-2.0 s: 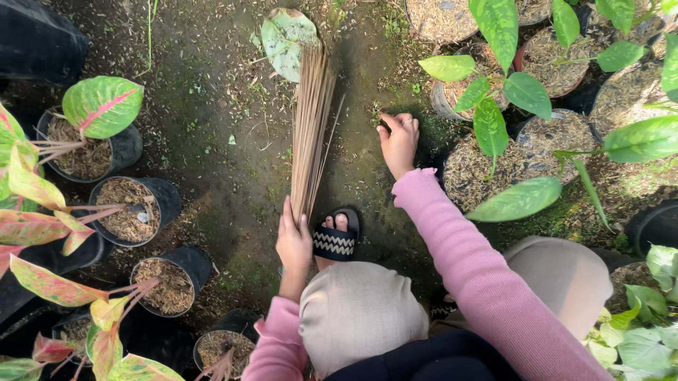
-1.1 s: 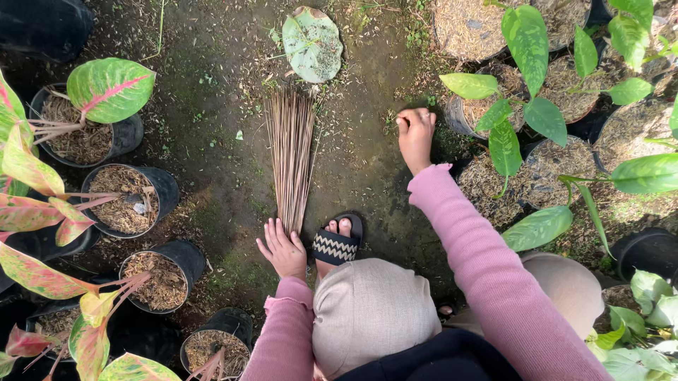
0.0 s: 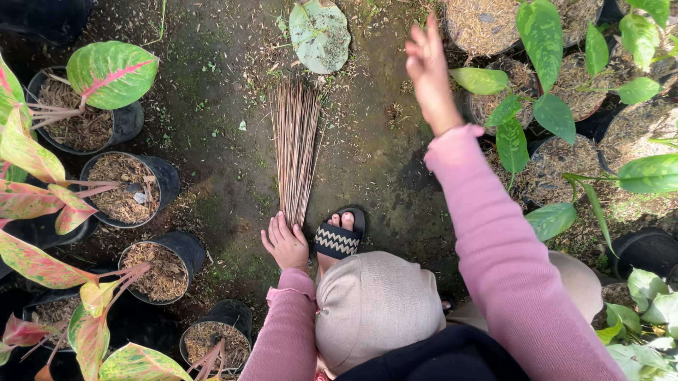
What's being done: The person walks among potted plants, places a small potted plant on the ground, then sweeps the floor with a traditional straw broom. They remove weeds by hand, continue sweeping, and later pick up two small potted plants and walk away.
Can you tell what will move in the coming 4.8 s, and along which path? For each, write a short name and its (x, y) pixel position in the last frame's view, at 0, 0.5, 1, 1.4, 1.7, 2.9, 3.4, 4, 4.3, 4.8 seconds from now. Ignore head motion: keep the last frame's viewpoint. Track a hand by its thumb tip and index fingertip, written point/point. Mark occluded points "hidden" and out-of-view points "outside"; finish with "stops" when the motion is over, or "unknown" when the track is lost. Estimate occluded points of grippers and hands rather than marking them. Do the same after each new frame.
right hand: (408, 65)/(422, 27) (394, 121)/(396, 120) (402, 121)/(403, 119) (394, 128)/(392, 124) (395, 86)/(410, 57) (402, 158)/(419, 146) (426, 148)/(430, 148) (397, 134)/(401, 130) (347, 104)/(379, 65) (393, 210)/(390, 204)

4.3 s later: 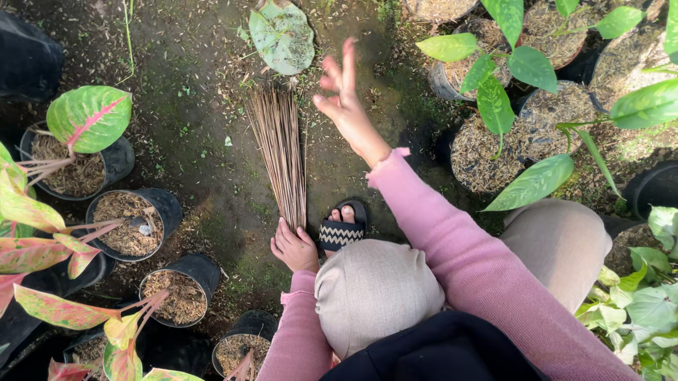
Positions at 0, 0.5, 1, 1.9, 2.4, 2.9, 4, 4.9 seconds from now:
straw broom: (286, 180) (281, 179) (262, 182) (304, 202) (281, 148) (275, 156) outside (323, 85)
left hand: (297, 225)/(280, 217) (296, 224)/(276, 215) (292, 230)/(264, 222) (246, 267)/(231, 261) (261, 277)/(243, 274) (264, 264)/(248, 259) (266, 259)/(253, 253) (266, 258)/(252, 251)
right hand: (324, 98)/(347, 52) (396, 194)/(392, 189) (355, 210)/(348, 197) (367, 237)/(350, 209) (329, 182)/(311, 145) (317, 172)/(298, 144) outside (364, 68)/(333, 49)

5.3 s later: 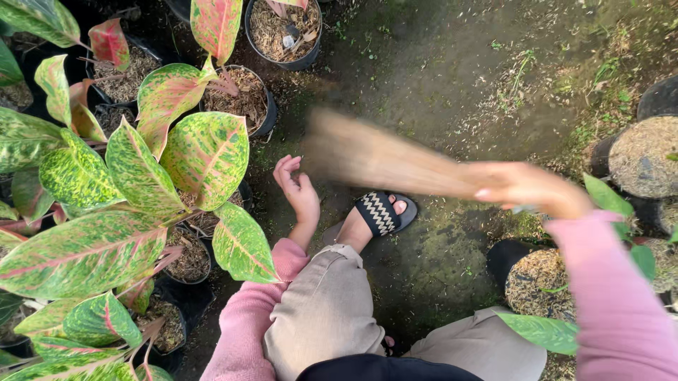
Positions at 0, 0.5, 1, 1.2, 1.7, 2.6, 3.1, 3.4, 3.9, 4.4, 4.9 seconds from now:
straw broom: (424, 169) (542, 57) (470, 106) (470, 106) (511, 118) (617, 179) (609, 129) (584, 141) (431, 178) (490, 99) (470, 61)
left hand: (302, 175)/(299, 159) (305, 170)/(308, 158) (356, 173)/(365, 165) (346, 174)/(355, 164) (339, 171)/(349, 162) (324, 167)/(333, 159) (323, 167)/(331, 158) (322, 167)/(330, 158) (307, 164)/(314, 152) (303, 158)/(309, 146) (318, 138)/(320, 132)
right hand: (480, 192)/(466, 164) (523, 101)/(541, 78) (487, 172)/(475, 183) (470, 175)/(478, 168) (499, 175)/(513, 154) (665, 187)/(664, 156) (656, 180)/(669, 134) (628, 174)/(640, 128) (455, 212)/(458, 186) (497, 133)/(512, 104) (496, 93)/(504, 62)

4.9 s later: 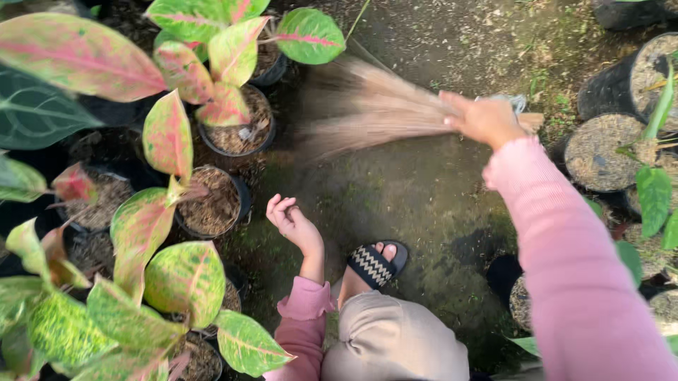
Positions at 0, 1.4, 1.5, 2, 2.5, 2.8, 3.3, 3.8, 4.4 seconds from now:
straw broom: (411, 112) (419, 198) (428, 191) (420, 171) (451, 191) stops
small potted plant with long green leaves: (605, 153) (605, 153) (605, 153) (605, 153) (605, 153) (605, 153) (607, 156) (595, 153) (558, 147)
left hand: (294, 206)/(293, 201) (318, 246)/(319, 245) (316, 265)/(325, 263) (473, 343)/(491, 344) (420, 297)/(425, 300) (392, 304)/(392, 304) (384, 301)/(384, 303) (386, 293)/(387, 292) (401, 281)/(407, 281)
right hand: (445, 125)/(443, 96) (412, 258)/(434, 223) (417, 251)/(442, 215) (401, 254)/(429, 225) (536, 164)/(521, 160) (556, 154)/(553, 153) (560, 149)/(547, 142) (553, 156)/(541, 162) (519, 164)/(514, 163)

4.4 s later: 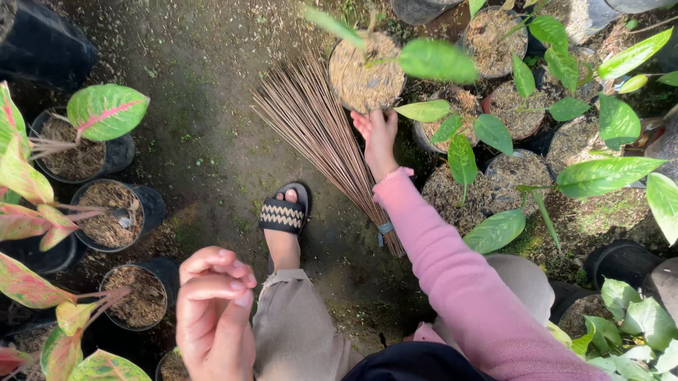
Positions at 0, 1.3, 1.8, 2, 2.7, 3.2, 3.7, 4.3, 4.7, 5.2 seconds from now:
small potted plant with long green leaves: (367, 72) (165, 203) (189, 162) (165, 178) hidden hidden hidden hidden hidden hidden
small potted plant with green and yellowish leaves: (447, 119) (447, 119) (452, 126) (422, 106) hidden hidden hidden hidden hidden hidden
left hand: (251, 287)/(245, 287) (121, 272)/(112, 258) (145, 205)/(132, 191) (116, 235)/(104, 221) outside unknown
right hand: (376, 96)/(377, 96) (397, 186)/(393, 180) (441, 149)/(439, 143) (406, 149)/(415, 140) outside unknown

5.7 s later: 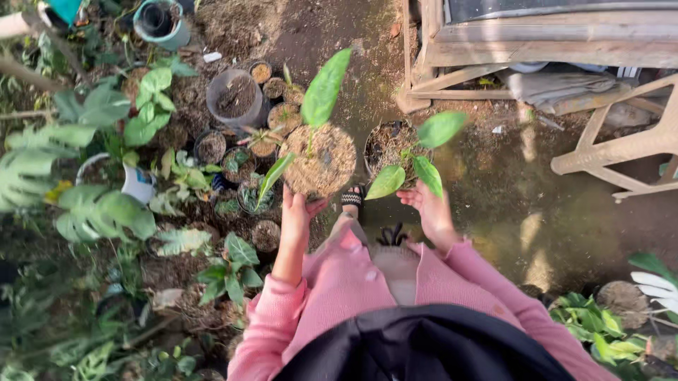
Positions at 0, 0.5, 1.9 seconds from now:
small potted plant with long green leaves: (318, 160) (341, 47) outside
small potted plant with green and yellowish leaves: (397, 151) (429, 57) outside
left hand: (302, 194)/(298, 175) (321, 72)/(322, 60) outside
right hand: (420, 182)/(415, 181) (443, 87)/(440, 89) outside

